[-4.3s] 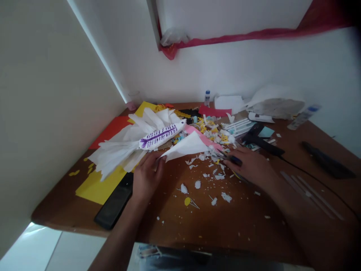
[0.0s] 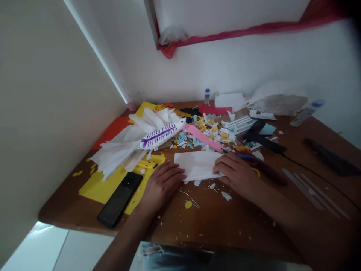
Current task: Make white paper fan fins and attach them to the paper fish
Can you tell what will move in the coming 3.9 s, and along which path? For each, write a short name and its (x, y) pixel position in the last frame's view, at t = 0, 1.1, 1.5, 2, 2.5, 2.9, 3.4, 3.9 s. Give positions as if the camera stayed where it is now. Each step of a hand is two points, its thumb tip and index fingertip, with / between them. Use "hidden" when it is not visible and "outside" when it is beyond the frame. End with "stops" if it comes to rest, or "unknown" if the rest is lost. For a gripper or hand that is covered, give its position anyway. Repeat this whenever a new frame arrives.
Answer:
white tissue paper sheet: (199, 166) (196, 166) (197, 165) (198, 165) (204, 165) (202, 179) (201, 184) (200, 184)
left hand: (180, 180)/(186, 178) (182, 174)/(182, 172) (183, 180)/(189, 179) (186, 180)/(187, 176) (181, 171)/(184, 166) (182, 165)/(181, 163) (181, 174)/(184, 171) (180, 180)/(183, 178)
right hand: (220, 172)/(215, 175) (212, 173)/(211, 172) (213, 173)/(212, 178) (211, 178)/(210, 177) (218, 167)/(214, 162) (219, 163)/(216, 160) (217, 169)/(214, 172) (217, 174)/(217, 178)

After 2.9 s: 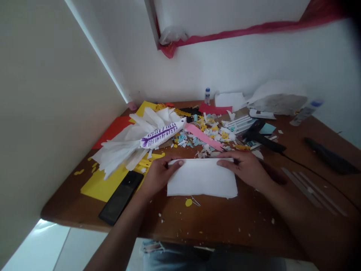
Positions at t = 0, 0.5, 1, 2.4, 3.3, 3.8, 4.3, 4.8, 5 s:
white tissue paper sheet: (202, 178) (200, 182) (200, 182) (202, 183) (200, 163) (195, 169) (195, 172) stops
left hand: (182, 163)/(182, 162) (182, 172)/(184, 170) (180, 179)/(183, 176) (183, 185)/(189, 172) (180, 165)/(183, 162) (183, 182)/(185, 179) (182, 178)/(183, 177) (186, 185)/(195, 177) (183, 185)/(194, 178)
right hand: (219, 162)/(216, 159) (217, 168)/(214, 170) (217, 173)/(217, 176) (213, 172)/(205, 169) (224, 165)/(215, 164) (212, 176)/(209, 176) (211, 172)/(207, 173) (212, 174)/(201, 175) (213, 174)/(201, 175)

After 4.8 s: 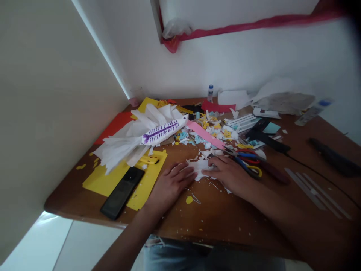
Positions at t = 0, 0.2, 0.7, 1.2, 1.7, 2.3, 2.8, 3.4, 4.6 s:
white tissue paper sheet: (199, 169) (199, 169) (193, 170) (195, 168) (202, 169) (200, 173) (199, 174) (190, 175) (197, 169)
left hand: (187, 182)/(196, 175) (184, 182)/(195, 176) (173, 180)/(182, 178) (190, 181)/(189, 171) (185, 170)/(188, 164) (182, 172)/(186, 169) (177, 182)/(186, 176) (189, 190)/(189, 171) (186, 136)/(193, 138)
right hand: (214, 172)/(202, 173) (214, 172)/(202, 173) (218, 172)/(212, 176) (208, 172)/(207, 173) (216, 165)/(210, 159) (217, 169)/(211, 170) (217, 180)/(211, 178) (201, 204)/(192, 176) (207, 180)/(204, 168)

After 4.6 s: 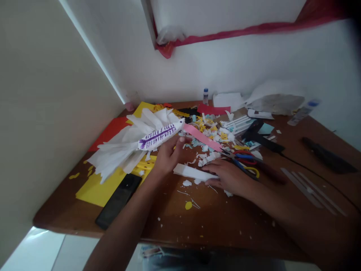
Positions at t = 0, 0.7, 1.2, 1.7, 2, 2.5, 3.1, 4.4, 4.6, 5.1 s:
white tissue paper sheet: (195, 173) (200, 141) (198, 162) (199, 166) (201, 168) (206, 171) (198, 172) (190, 172) (192, 180) (190, 176)
left hand: (183, 141)/(190, 142) (178, 142)/(184, 147) (200, 156)/(200, 157) (188, 155)/(188, 156) (184, 155)/(181, 159) (193, 164)/(186, 161) (183, 161)/(181, 158) (175, 162)/(171, 161) (179, 169)/(175, 167) (178, 159)/(173, 160)
right hand: (206, 183)/(202, 171) (209, 158)/(213, 155) (206, 159)/(206, 151) (207, 161)/(208, 152) (210, 161)/(207, 157) (209, 160)/(211, 147) (210, 161)/(211, 150) (233, 157)/(231, 150) (232, 159)/(231, 152) (240, 139)/(240, 138)

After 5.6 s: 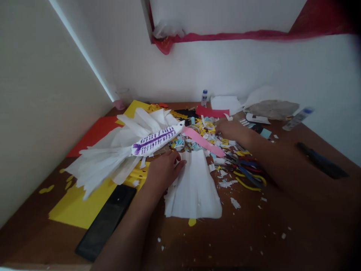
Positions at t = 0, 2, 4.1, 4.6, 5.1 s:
black hot glue gun: (256, 129) (256, 129) hidden (277, 132) (275, 132)
blue-handled pliers: (245, 169) (247, 167) (247, 202) stops
left hand: (182, 162)/(177, 163) (177, 162)/(173, 161) (210, 180)/(210, 179) (243, 225)/(239, 222) (242, 230)/(240, 228)
right hand: (215, 134)/(215, 132) (245, 172)/(244, 160) unknown

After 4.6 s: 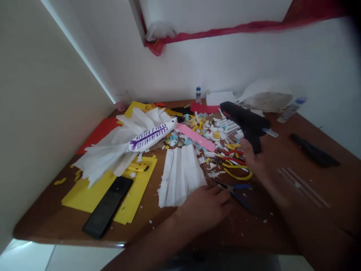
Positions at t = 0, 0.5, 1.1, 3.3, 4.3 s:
black hot glue gun: (247, 122) (246, 122) (248, 121) hidden (175, 157)
thin metal wire: (216, 198) (218, 200) (206, 210) (170, 191) (171, 198)
left hand: (226, 210)/(223, 209) (224, 215)/(223, 213) (200, 218)/(208, 214) (164, 144)/(166, 144) (170, 163)/(168, 162)

